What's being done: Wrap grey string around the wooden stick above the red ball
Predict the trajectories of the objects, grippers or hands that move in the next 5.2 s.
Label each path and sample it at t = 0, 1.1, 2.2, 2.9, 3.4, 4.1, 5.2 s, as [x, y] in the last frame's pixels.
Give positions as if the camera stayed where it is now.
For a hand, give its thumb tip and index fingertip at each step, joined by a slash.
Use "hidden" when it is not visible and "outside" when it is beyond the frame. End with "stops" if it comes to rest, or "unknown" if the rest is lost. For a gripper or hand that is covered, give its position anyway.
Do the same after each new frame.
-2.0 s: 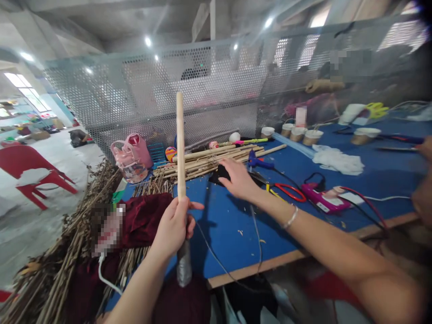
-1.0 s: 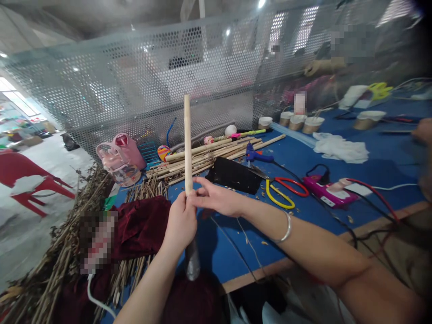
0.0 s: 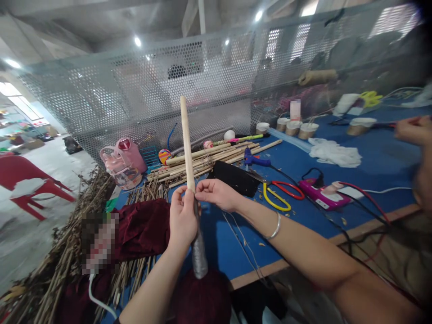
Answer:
wooden stick with dark red ball head: [194, 214] [203, 235] [208, 233] [203, 233] [200, 234] [205, 235] [201, 233]
thin grey string: [240, 243] [239, 253] [245, 261] [244, 256] [246, 257] stops
left hand: [191, 188]/[191, 189] [206, 213]/[201, 195] [206, 212]/[204, 198] [208, 214]/[202, 195] [206, 211]/[193, 190] [209, 214]/[199, 193] [205, 209]/[192, 190]
right hand: [194, 195]/[200, 196] [198, 208]/[197, 215] [200, 208]/[195, 208] [199, 205]/[201, 207] [199, 202]/[202, 206] [198, 206]/[203, 209] [199, 202]/[204, 206]

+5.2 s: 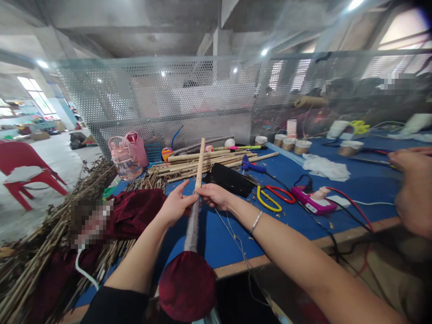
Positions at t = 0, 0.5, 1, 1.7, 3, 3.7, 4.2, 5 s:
wooden stick with dark red ball head: [194, 220] [198, 221] [197, 221] [196, 221] [197, 213] [197, 213] [194, 215] [196, 210]
left hand: [201, 195]/[190, 181] [204, 199]/[195, 182] [204, 198]/[196, 190] [201, 197]/[196, 196] [202, 191]/[194, 186] [201, 189]/[194, 188] [198, 189]/[193, 192] [203, 188]/[196, 181]

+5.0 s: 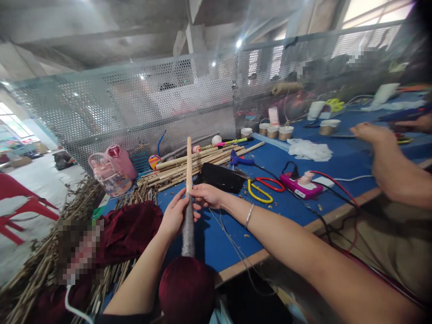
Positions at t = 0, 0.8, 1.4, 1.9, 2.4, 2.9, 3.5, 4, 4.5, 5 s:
wooden stick with dark red ball head: [188, 218] [184, 220] [187, 220] [186, 221] [187, 223] [189, 224] [189, 227] [192, 222] [185, 224] [187, 223]
left hand: [191, 195]/[185, 187] [190, 197]/[180, 188] [190, 196]/[182, 188] [190, 197]/[182, 189] [192, 199]/[189, 202] [194, 202]/[192, 209] [195, 205]/[187, 215] [191, 198]/[194, 203] [182, 197]/[189, 206] [175, 191]/[181, 207]
right hand: [188, 191]/[191, 196] [187, 191]/[189, 197] [187, 192]/[189, 198] [187, 192]/[190, 198] [186, 194]/[190, 199] [186, 194]/[191, 199] [185, 197]/[193, 201] [187, 194]/[188, 200] [185, 198]/[185, 203] [186, 198]/[184, 202]

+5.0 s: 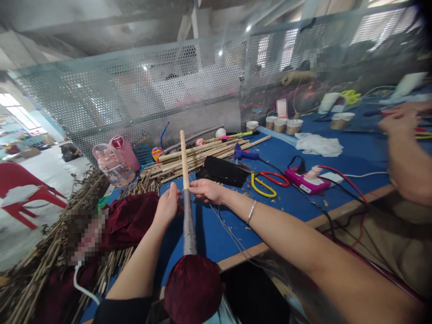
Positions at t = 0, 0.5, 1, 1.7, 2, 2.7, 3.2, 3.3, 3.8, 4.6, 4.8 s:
left hand: [177, 183]/[183, 199] [194, 193]/[197, 201] [193, 194]/[190, 205] [191, 193]/[190, 201] [192, 194]/[185, 204] [195, 192]/[198, 202] [197, 197]/[198, 203] [196, 197]/[199, 202] [192, 193]/[194, 200] stops

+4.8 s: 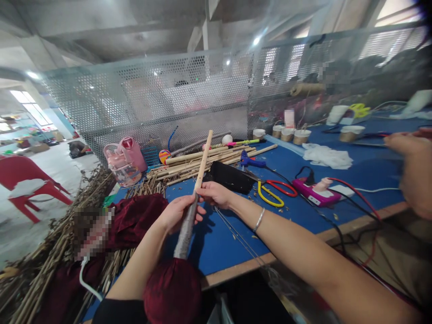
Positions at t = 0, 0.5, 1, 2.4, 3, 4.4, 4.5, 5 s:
wooden stick with dark red ball head: [190, 218] [203, 219] [195, 224] [176, 217] [185, 226] [201, 219] stops
thin grey string: [242, 241] [242, 242] [242, 244] hidden [224, 243] [233, 231] stops
left hand: [198, 196]/[201, 203] [202, 197]/[201, 207] [201, 200]/[204, 205] [175, 187]/[180, 192] [191, 193]/[193, 199] [200, 198]/[203, 200] stops

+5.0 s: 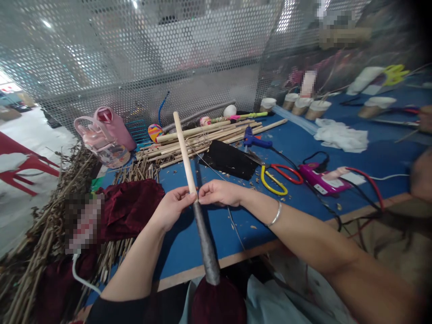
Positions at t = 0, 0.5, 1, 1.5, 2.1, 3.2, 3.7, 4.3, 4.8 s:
thin grey string: [234, 228] [238, 232] [231, 227] [232, 226] [235, 229] [238, 236] stops
left hand: [199, 195]/[202, 192] [199, 195]/[202, 189] [199, 202]/[201, 188] [195, 202]/[203, 208] [210, 213]/[205, 214] [208, 215]/[205, 214] [209, 217]/[208, 213] [208, 219]/[194, 211] [205, 221]/[193, 214]
right hand: [198, 202]/[202, 202] [197, 202]/[205, 202] [199, 203]/[195, 205] [198, 204]/[196, 207] [198, 206]/[196, 207] [198, 208]/[194, 207] [200, 208]/[196, 208] [199, 212]/[194, 211] [201, 212]/[194, 214]

